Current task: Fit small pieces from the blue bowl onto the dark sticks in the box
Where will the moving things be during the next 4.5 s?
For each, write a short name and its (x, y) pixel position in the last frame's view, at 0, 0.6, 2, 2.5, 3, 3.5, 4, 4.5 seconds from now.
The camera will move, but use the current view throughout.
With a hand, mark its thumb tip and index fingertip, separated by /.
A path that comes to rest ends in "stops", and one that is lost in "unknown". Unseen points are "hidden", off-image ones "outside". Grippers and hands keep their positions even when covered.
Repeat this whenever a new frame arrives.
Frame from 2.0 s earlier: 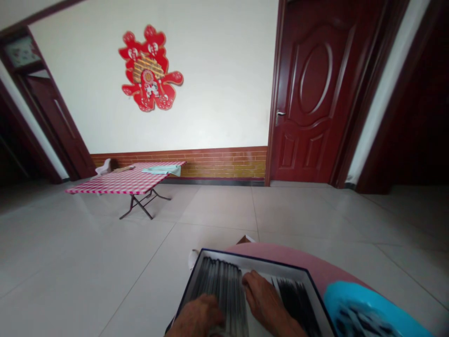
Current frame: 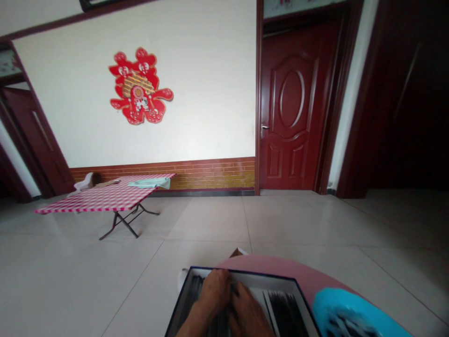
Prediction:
translucent pen barrel: hidden hidden (242, 281) (221, 280) stops
small pen tip piece: hidden hidden (253, 266) (242, 274) (242, 275) (242, 274) hidden hidden
left hand: (226, 277)/(228, 280) (226, 289)/(228, 293) (244, 289)/(247, 269) (236, 279)/(241, 276) (237, 283)/(239, 282) (236, 282)/(240, 279) (235, 281)/(238, 284) (235, 282)/(239, 284)
right hand: (233, 313)/(223, 296) (245, 303)/(239, 292) (250, 270)/(251, 260) (244, 271)/(244, 284) (244, 277)/(241, 278) (244, 276)/(242, 277) (243, 278)/(241, 286) (243, 279)/(241, 282)

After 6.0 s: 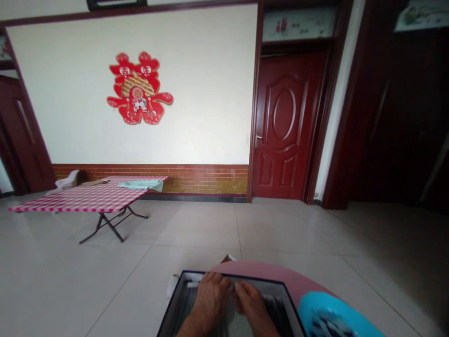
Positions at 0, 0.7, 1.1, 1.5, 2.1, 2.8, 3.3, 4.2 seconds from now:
translucent pen barrel: (210, 285) (210, 284) (210, 284) (209, 284) (205, 284) (198, 283) stops
small pen tip piece: hidden hidden (234, 289) hidden hidden hidden (325, 321) hidden
left hand: (228, 287)/(231, 287) (227, 289)/(232, 282) (227, 290)/(232, 280) (231, 289)/(233, 286) (227, 291)/(231, 289) (222, 279)/(226, 278) (225, 284)/(233, 282) (224, 285)/(227, 288)

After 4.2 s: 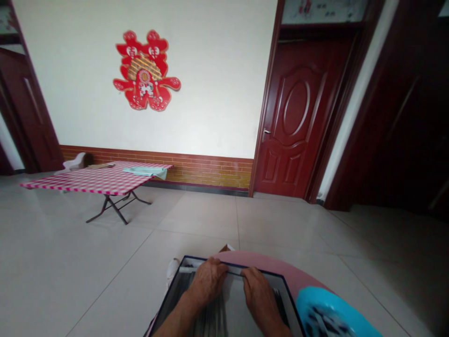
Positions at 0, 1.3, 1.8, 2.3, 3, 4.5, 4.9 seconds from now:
translucent pen barrel: (202, 270) (200, 271) (199, 272) (205, 269) (202, 259) (226, 261) (230, 261)
thin dark pen refill: (229, 272) (238, 276) (249, 279) (267, 311) hidden hidden hidden
left hand: (224, 271)/(227, 274) (218, 272)/(226, 266) (219, 264)/(224, 260) (227, 265)/(231, 259) (224, 257)/(228, 253) (230, 256)/(229, 262) (229, 257)/(228, 270)
right hand: (246, 278)/(240, 278) (246, 277)/(240, 279) (256, 280)/(250, 282) (278, 315)/(265, 302) (263, 312)/(248, 298) (244, 264)/(237, 270) (242, 266)/(239, 267)

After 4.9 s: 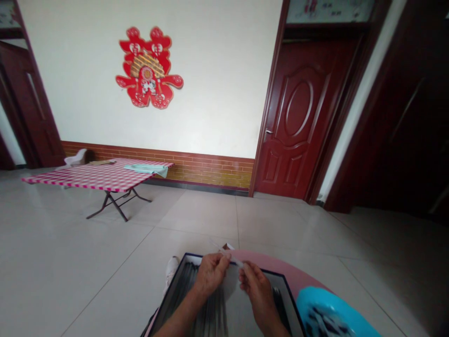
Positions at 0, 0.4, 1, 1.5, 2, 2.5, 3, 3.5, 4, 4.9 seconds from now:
translucent pen barrel: (230, 259) (235, 267) (237, 270) (240, 271) (239, 273) (241, 273) (237, 272) (240, 274) (237, 274) (237, 273)
left hand: (230, 256)/(229, 268) (234, 270)/(239, 266) (239, 272)/(244, 269) (245, 268)/(246, 279) (244, 272)/(244, 277) (246, 273)/(246, 275) (239, 272)/(243, 268) (246, 268)/(247, 278) (237, 274)/(241, 274) (237, 273)/(241, 269)
right hand: (243, 265)/(240, 265) (246, 263)/(244, 268) (250, 262)/(245, 260) (253, 260)/(245, 256) (252, 262)/(247, 260) (254, 258)/(245, 255) (250, 264)/(242, 262) (253, 259)/(244, 256) (250, 263)/(247, 261) (249, 264)/(242, 260)

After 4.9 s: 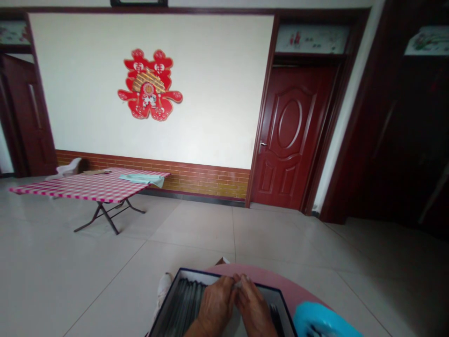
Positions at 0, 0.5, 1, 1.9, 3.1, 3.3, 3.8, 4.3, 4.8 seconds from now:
translucent pen barrel: (232, 289) (237, 290) (237, 289) (240, 281) (238, 287) (235, 288) (238, 289) (233, 289) (235, 291)
small pen end plug: hidden (244, 279) (245, 277) (246, 273) hidden hidden (243, 280) (241, 277) (259, 267)
left hand: (232, 289)/(237, 284) (242, 283)/(244, 296) (238, 291)/(241, 283) (242, 284)/(243, 293) (244, 284)/(243, 294) (236, 286)/(239, 281) (243, 280)/(244, 293) (234, 286)/(237, 276) (240, 281)/(240, 294)
right hand: (244, 279)/(238, 275) (250, 274)/(240, 273) (246, 277)/(240, 274) (250, 273)/(239, 269) (246, 275)/(238, 276) (245, 279)/(238, 276) (248, 274)/(243, 278) (242, 277)/(238, 274) (262, 269)/(257, 265)

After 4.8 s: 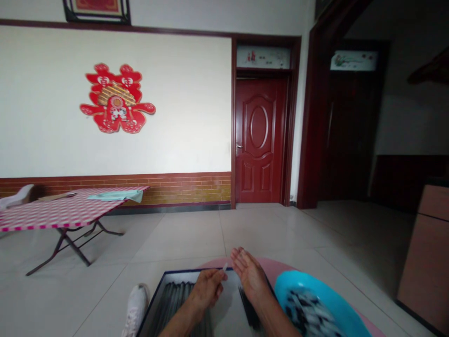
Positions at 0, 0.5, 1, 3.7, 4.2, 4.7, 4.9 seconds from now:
translucent pen barrel: (220, 278) (205, 277) (207, 276) hidden hidden hidden hidden
small pen end plug: (239, 250) (252, 249) hidden hidden hidden hidden hidden
left hand: (223, 267)/(226, 281) (214, 268)/(219, 255) (216, 270)/(219, 273) outside outside/(228, 324) (170, 313)/(173, 308) (171, 308)/(172, 301)
right hand: (241, 250)/(237, 249) (252, 249)/(249, 251) (281, 275)/(276, 271) (225, 301)/(212, 296) (220, 308)/(204, 297) (220, 309)/(206, 296) (215, 313)/(204, 313)

